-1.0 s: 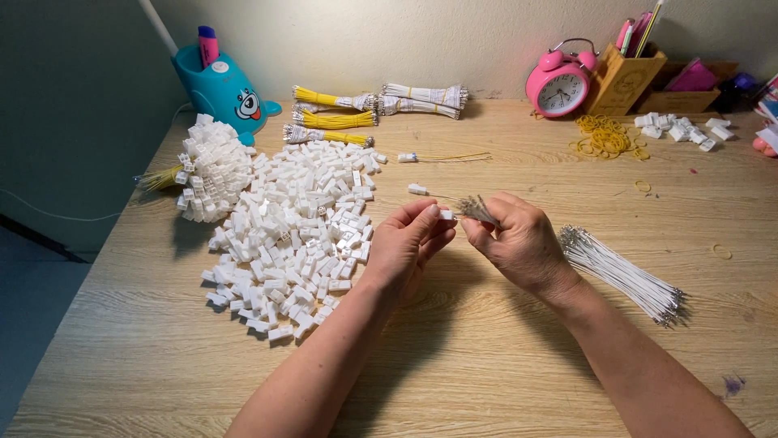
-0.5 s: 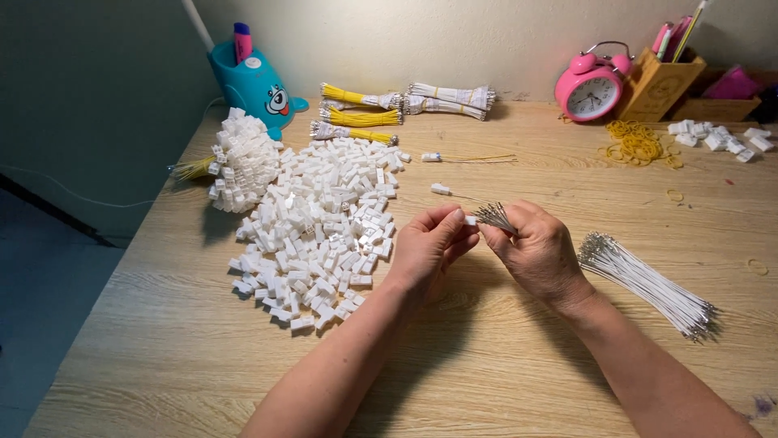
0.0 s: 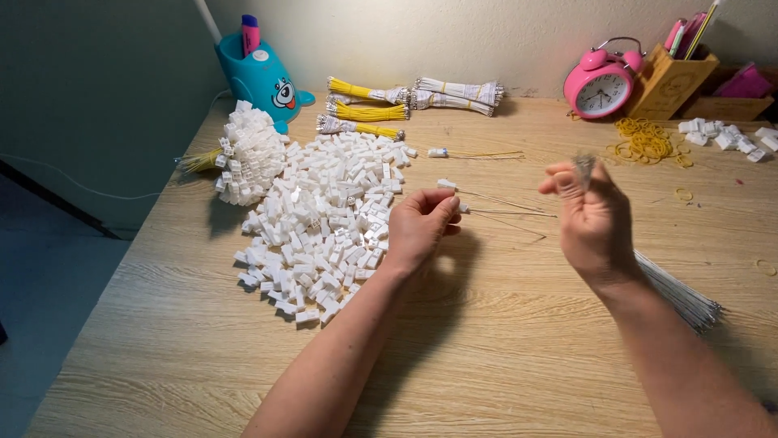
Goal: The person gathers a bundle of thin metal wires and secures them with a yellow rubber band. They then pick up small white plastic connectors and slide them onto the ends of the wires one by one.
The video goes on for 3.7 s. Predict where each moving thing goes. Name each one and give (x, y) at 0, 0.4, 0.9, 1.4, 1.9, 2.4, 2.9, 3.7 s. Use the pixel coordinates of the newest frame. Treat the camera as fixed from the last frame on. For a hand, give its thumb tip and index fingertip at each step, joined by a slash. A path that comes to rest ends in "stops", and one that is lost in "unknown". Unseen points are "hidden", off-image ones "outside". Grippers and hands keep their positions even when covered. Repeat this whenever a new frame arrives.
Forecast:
bundle of thin white wires with metal tips: (585, 174) (543, 202) (541, 192) (542, 190) (533, 226) (537, 219) (513, 213) (522, 204)
small white plastic connector: hidden hidden hidden hidden (441, 173) (466, 205) (486, 217) (480, 211)
single thin wire: (511, 213) (494, 213) (494, 213) (494, 213) (494, 213) hidden hidden hidden
left hand: (457, 200)/(454, 196) (445, 198)/(447, 179) (399, 193)/(398, 192) (398, 182)/(399, 184) (440, 180)/(445, 166) (480, 206)/(476, 194) (486, 206)/(483, 205) (482, 203)/(481, 206)
right hand: (558, 173)/(548, 178) (522, 202)/(507, 206) (519, 196)/(504, 201) (523, 193)/(507, 198) (529, 192)/(508, 202) (520, 194)/(513, 219) (490, 216)/(502, 234) (499, 210)/(505, 218)

